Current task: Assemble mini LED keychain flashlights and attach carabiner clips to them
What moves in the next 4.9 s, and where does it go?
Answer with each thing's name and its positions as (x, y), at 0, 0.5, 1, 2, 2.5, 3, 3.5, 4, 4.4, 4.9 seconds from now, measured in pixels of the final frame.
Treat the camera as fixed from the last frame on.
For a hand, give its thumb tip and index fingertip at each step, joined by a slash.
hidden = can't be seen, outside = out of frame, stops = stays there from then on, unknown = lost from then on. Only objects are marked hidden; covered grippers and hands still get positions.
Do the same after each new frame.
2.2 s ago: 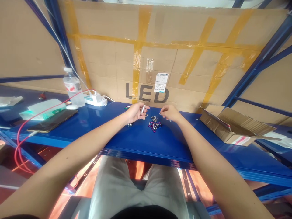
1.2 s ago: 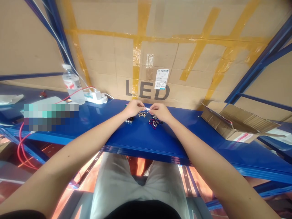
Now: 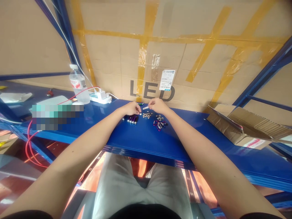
silver mini flashlight: (146, 108) (146, 111) (145, 111) (133, 106) (134, 108) (124, 115) (124, 116) (124, 116) (124, 116) hidden
green mini flashlight: hidden (140, 104) (140, 104) (140, 104) (140, 104) (140, 104) (140, 104) (140, 104) (141, 103) (155, 99)
left hand: (139, 115)/(141, 113) (138, 114)/(140, 113) (141, 116)/(142, 114) (127, 116)/(127, 114) (137, 104)/(136, 105) (128, 115)/(126, 113) (128, 109)/(127, 108) (137, 105)/(137, 105) (137, 108)/(136, 107) (157, 103)/(156, 102)
right hand: (150, 107)/(148, 107) (151, 111)/(149, 113) (149, 112)/(147, 112) (132, 109)/(134, 110) (133, 103)/(135, 107) (169, 104)/(167, 105) (166, 106)/(165, 108) (164, 107)/(163, 109) (162, 107)/(161, 110) (154, 106)/(156, 110)

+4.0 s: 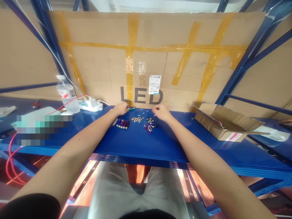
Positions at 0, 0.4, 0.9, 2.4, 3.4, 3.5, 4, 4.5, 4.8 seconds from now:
green mini flashlight: (132, 109) (132, 109) (142, 104) (145, 110) (141, 113) (140, 113) (144, 110) hidden hidden
left hand: (129, 111)/(128, 110) (129, 113)/(128, 112) (146, 107)/(145, 107) (146, 108)/(143, 110) (144, 108)/(146, 109) (143, 108)/(146, 106) (151, 112)/(149, 111) stops
right hand: (154, 110)/(153, 113) (152, 111)/(151, 113) (144, 110)/(145, 114) (146, 111)/(149, 115) (150, 110)/(148, 109) (149, 111)/(148, 108) (146, 108)/(150, 110) (147, 113)/(149, 114) (148, 114)/(148, 111)

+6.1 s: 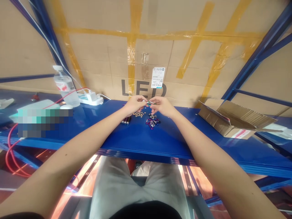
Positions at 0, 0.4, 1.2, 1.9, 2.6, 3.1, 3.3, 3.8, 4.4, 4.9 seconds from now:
green mini flashlight: (147, 104) (146, 104) (145, 104) (146, 105) (147, 106) (147, 106) (147, 106) (148, 106) (142, 108) (147, 106)
green carabiner clip: (150, 104) (150, 102) (150, 103) (149, 108) (161, 120) (155, 122) stops
right hand: (148, 107)/(149, 103) (149, 101)/(151, 103) (149, 102)/(153, 102) (149, 107)/(153, 106) (159, 121)/(164, 118) (155, 121)/(157, 119) (152, 115)/(155, 114) (151, 108)/(151, 108) (158, 115)/(158, 113) (146, 110)/(149, 108)

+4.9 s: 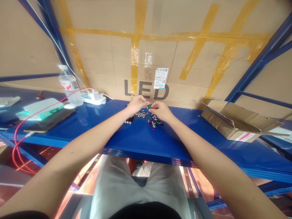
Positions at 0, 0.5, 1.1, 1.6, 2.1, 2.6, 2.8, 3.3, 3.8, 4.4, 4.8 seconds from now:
green mini flashlight: (149, 106) (143, 109) (143, 108) (148, 109) (152, 105) (133, 121) stops
purple mini flashlight: hidden hidden hidden hidden hidden (135, 103) (135, 103) (133, 103) (138, 92) (143, 99) (145, 102)
purple carabiner clip: (129, 104) (129, 104) (129, 104) (129, 104) (129, 104) (129, 104) (129, 104) (133, 103) (138, 103) (149, 107) (150, 106)
left hand: (150, 102)/(146, 102) (141, 110)/(142, 108) (138, 112)/(140, 111) (138, 110)/(142, 110) (132, 106)/(139, 106) (126, 106)/(128, 106) (126, 103)/(128, 103) (131, 106)/(132, 105) (139, 96)/(139, 93) (143, 98)/(143, 98) (143, 99)/(140, 104)
right hand: (149, 110)/(151, 108) (146, 110)/(146, 111) (144, 105)/(143, 106) (152, 109)/(150, 109) (155, 108)/(153, 107) (131, 125)/(134, 122) (144, 108)/(144, 110) (155, 105)/(155, 108) (144, 103)/(146, 102) (146, 103)/(148, 106) (148, 104)/(150, 108)

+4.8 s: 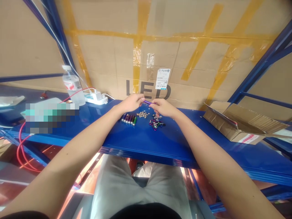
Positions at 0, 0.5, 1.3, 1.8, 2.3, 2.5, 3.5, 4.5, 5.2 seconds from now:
purple mini flashlight: (147, 102) (147, 105) (144, 107) (138, 101) (138, 101) (141, 104) (148, 106) (141, 109) (152, 108)
purple carabiner clip: (152, 107) (153, 106) (152, 104) (142, 125) (144, 128) stops
left hand: (144, 100)/(141, 104) (150, 107)/(148, 108) (149, 103)/(150, 104) (144, 96)/(142, 97) (144, 97)/(142, 96) (145, 101)/(145, 98) (146, 105)/(148, 103) (137, 113)/(139, 111) (133, 109)/(137, 109)
right hand: (149, 105)/(152, 109) (151, 104)/(154, 109) (152, 105)/(152, 107) (143, 122)/(144, 125) (148, 111)/(147, 114) (157, 101)/(157, 103) (150, 110)/(149, 110) (144, 107)/(142, 107) (157, 109)/(156, 108)

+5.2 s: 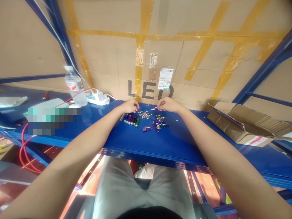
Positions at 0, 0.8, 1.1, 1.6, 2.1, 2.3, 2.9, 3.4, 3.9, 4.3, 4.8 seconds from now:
purple mini flashlight: (154, 109) (158, 117) (157, 117) (143, 118) (137, 123) (137, 123) (138, 123) (138, 123) (138, 123) (138, 123) hidden
purple carabiner clip: (147, 129) (147, 129) (149, 125) (135, 96) (142, 100) (145, 102) (154, 108) (155, 105) (155, 108) stops
left hand: (135, 110)/(139, 110) (147, 128)/(148, 126) (149, 125)/(148, 125) (137, 99)/(134, 99) (133, 102)/(130, 103) (135, 102)/(132, 103) (156, 108)/(155, 107) (153, 105)/(154, 104) (154, 106)/(155, 107) (156, 104)/(157, 106) (158, 105)/(158, 106)
right hand: (159, 110)/(158, 109) (161, 120)/(162, 117) (160, 119)/(160, 116) (146, 121)/(146, 121) (135, 126)/(138, 124) (138, 125)/(139, 122) (154, 113)/(155, 111) (156, 105)/(157, 105) (158, 106)/(156, 109) (159, 107)/(158, 108) (160, 106)/(159, 109)

